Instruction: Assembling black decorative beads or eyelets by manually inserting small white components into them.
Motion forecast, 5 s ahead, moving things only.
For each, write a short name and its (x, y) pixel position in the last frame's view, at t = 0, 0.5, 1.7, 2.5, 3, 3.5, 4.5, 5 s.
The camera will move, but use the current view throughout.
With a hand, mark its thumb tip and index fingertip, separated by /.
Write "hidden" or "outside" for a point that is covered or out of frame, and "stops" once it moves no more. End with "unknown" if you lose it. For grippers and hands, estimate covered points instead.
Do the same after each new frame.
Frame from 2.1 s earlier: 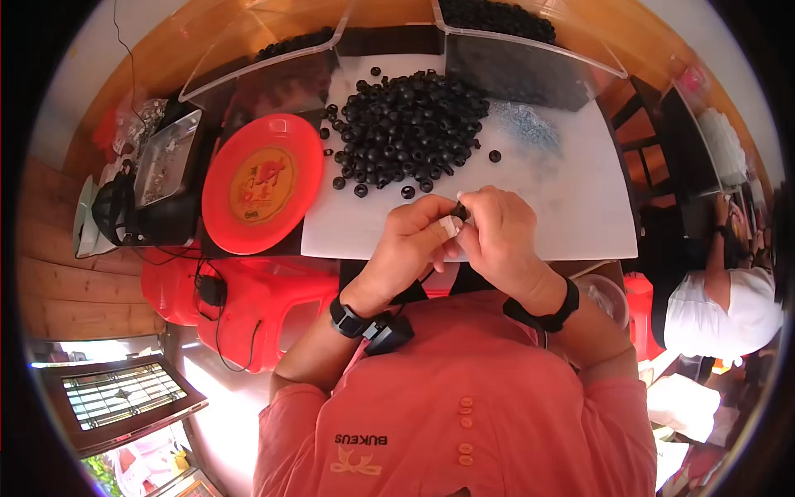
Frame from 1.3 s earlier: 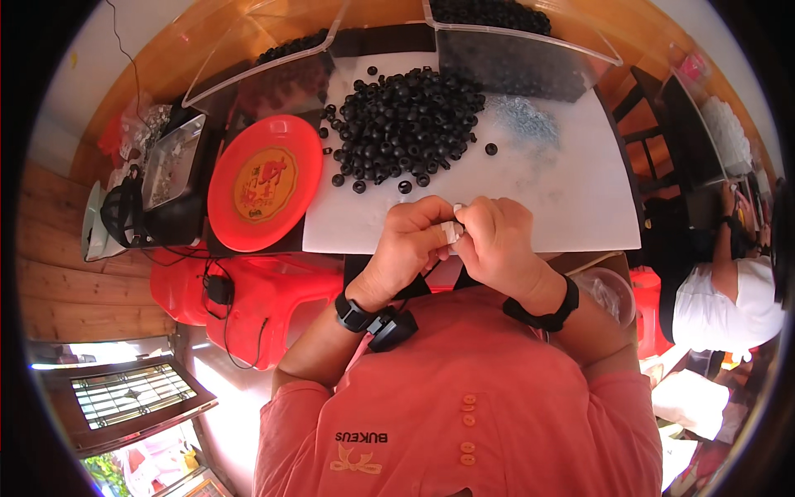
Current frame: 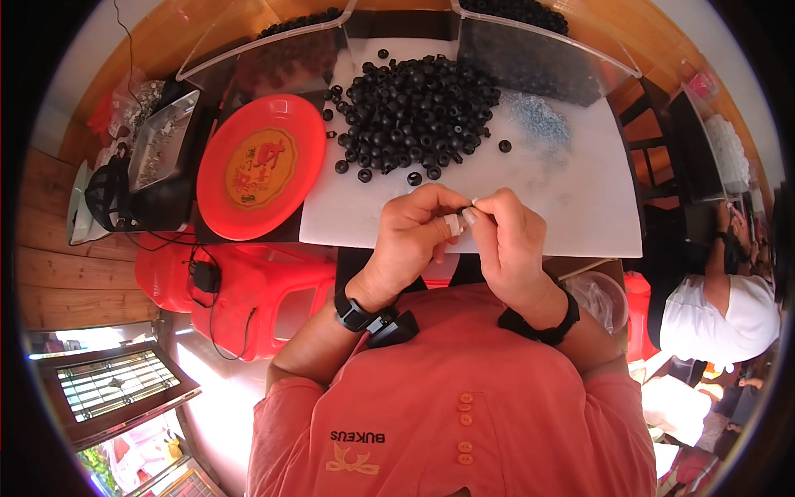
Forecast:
black round bead: (470, 212) (465, 213) (473, 218) hidden hidden (500, 212) (504, 214) (298, 149)
left hand: (461, 220)/(468, 209) (463, 221)/(466, 210) (467, 217)/(469, 219) (465, 235)/(487, 225) (467, 234)/(492, 218) (485, 221)/(489, 214) (494, 215)/(496, 210) (292, 153)/(292, 141)
right hand: (478, 212)/(482, 209) (478, 216)/(479, 207) (463, 219)/(476, 211) (477, 229)/(498, 220) (485, 228)/(500, 211) (502, 215)/(504, 213) (508, 208)/(512, 197) (530, 216)/(534, 196)

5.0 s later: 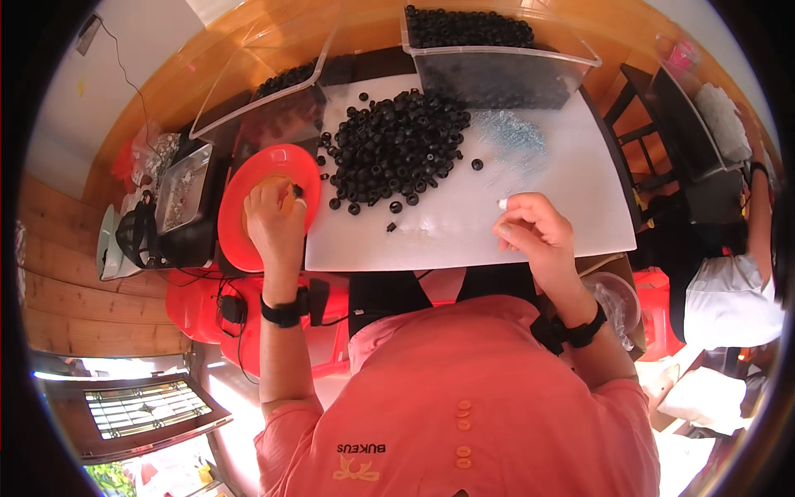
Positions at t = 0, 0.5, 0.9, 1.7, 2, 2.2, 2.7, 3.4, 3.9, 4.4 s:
black round bead: (297, 191) (278, 169) stops
black round bead: (477, 164) (481, 163) (469, 212) (447, 231) (443, 233) (441, 231) (435, 233) (436, 231) (367, 226) (374, 224)
tiny metal spring: hidden hidden hidden hidden (465, 220) (445, 231) hidden hidden hidden hidden
left hand: (294, 195)/(292, 184) (405, 222)/(405, 212) (446, 232)/(450, 218) (433, 241)/(445, 223) (441, 243)/(446, 223) (439, 242)/(444, 223) (435, 245)/(442, 229) (434, 242)/(439, 227) (366, 236)/(368, 215) (370, 232)/(376, 213)
right hand: (509, 226)/(510, 206) (496, 165)/(471, 153) (480, 221)/(468, 190) (508, 185)/(499, 181) (478, 220)/(475, 213) (461, 227)/(454, 224) (457, 242)/(428, 219) (458, 244)/(441, 221) (670, 404)/(644, 384) (664, 397)/(640, 380)

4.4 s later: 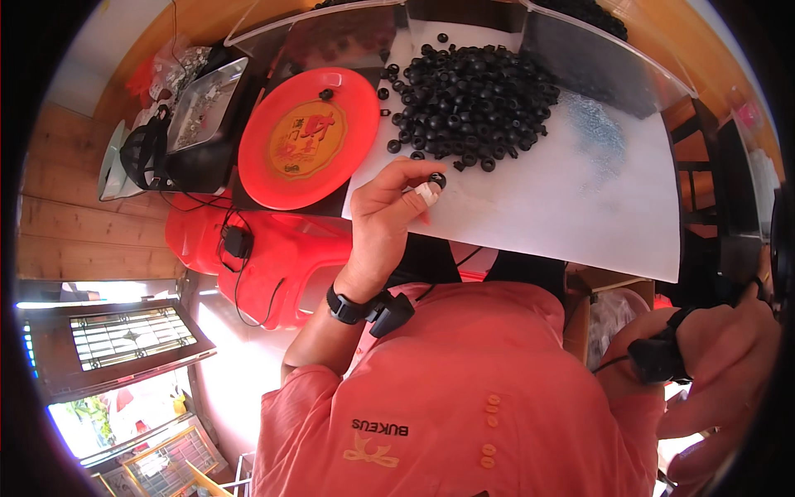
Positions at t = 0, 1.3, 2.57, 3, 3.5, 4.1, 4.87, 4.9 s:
black round bead: (436, 181) (440, 187) (497, 193) (495, 194) (494, 189) stops
small black plunger insert: (458, 165) (528, 197) (501, 185) (500, 185) (498, 184) (496, 184) hidden hidden
left hand: (430, 189)/(440, 168) (437, 199)/(444, 175) (493, 202)/(498, 185) (494, 200)/(495, 187) (488, 199)/(496, 183) stops
right hand: (687, 441)/(680, 423) (547, 197)/(540, 193) (515, 183)/(515, 178) (505, 190)/(507, 180) (504, 185)/(511, 181) (517, 191)/(508, 172) stops

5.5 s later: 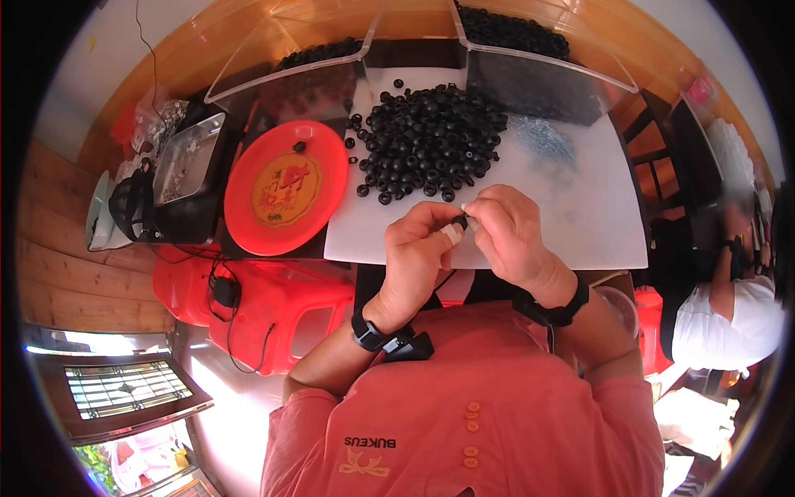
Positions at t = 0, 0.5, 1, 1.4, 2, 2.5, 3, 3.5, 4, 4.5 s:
black round bead: (460, 222) (480, 224) (487, 227) (484, 234) (481, 241) (494, 245) hidden hidden hidden (509, 234)
left hand: (456, 227)/(460, 217) (468, 227)/(472, 218) (468, 224)/(477, 216) (472, 232)/(479, 236) (478, 237)/(485, 241) (476, 244)/(482, 231) (478, 257)/(504, 242) (489, 254)/(506, 241) (489, 239)/(494, 234) (493, 240)/(495, 239)
right hand: (477, 223)/(473, 212) (493, 228)/(483, 216) (472, 237)/(484, 223) (477, 241)/(494, 234) (480, 246)/(495, 242) (483, 250)/(503, 238) (493, 253)/(512, 240) (509, 242)/(507, 234) (505, 231)/(510, 231) (509, 235)/(512, 235)

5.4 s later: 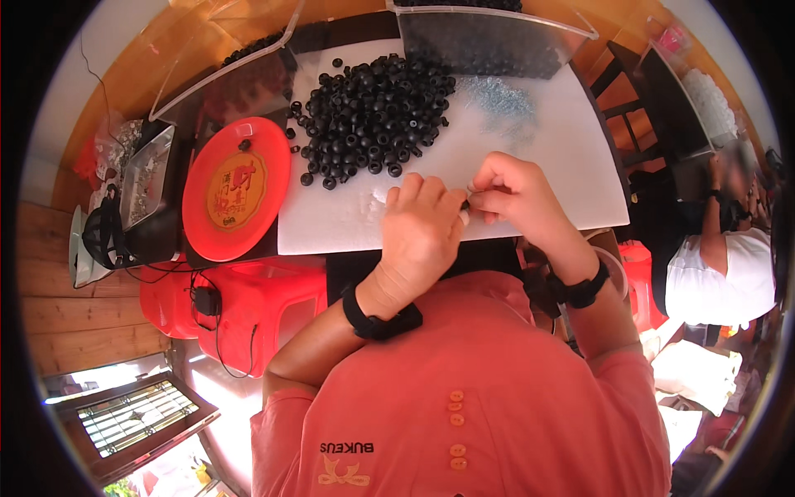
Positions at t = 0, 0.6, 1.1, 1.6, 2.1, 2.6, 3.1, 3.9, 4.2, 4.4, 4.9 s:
black round bead: (466, 204) (249, 182) (248, 191) stops
black round bead: (395, 170) (395, 170) (398, 173) (400, 185) (398, 184) (422, 193) (430, 194) (432, 193) (433, 192) (419, 191) (387, 195)
left hand: (459, 211)/(460, 206) (247, 185)/(242, 171) (394, 181)/(396, 167) (395, 190)/(399, 181) (383, 197)/(395, 176) (417, 208)/(421, 188) (426, 205)/(432, 187) (426, 203)/(430, 185) (430, 200)/(433, 184) (419, 200)/(422, 186) (388, 206)/(385, 188)
right hand: (473, 199)/(480, 193) (563, 173)/(566, 160) (502, 169)/(501, 167) (527, 157)/(534, 155) (543, 164)/(546, 159) (548, 174)/(541, 168) (543, 171)/(537, 161) (449, 207)/(422, 190) (457, 196)/(442, 184) (452, 193)/(443, 174) (444, 153)/(440, 149)

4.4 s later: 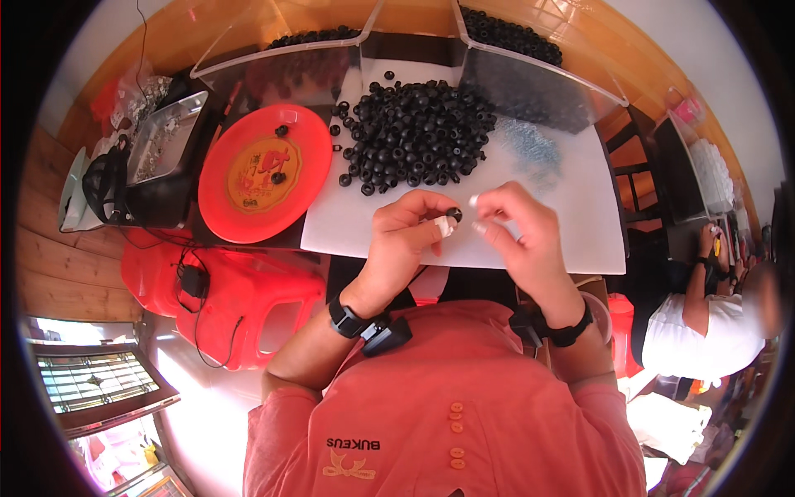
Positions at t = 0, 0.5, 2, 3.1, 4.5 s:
black round bead: (453, 215) (424, 213) (425, 211) (462, 209) (453, 213)
small black plunger insert: hidden (461, 184) (477, 200) (472, 201) (462, 209)
left hand: (451, 224)/(455, 211) (422, 224)/(421, 206) (423, 224)/(424, 207) (458, 216)/(464, 200) (452, 219)/(455, 207)
right hand: (484, 222)/(481, 204) (474, 185)/(471, 180) (490, 200)/(484, 198) (477, 206)/(482, 194) (468, 214)/(469, 208)

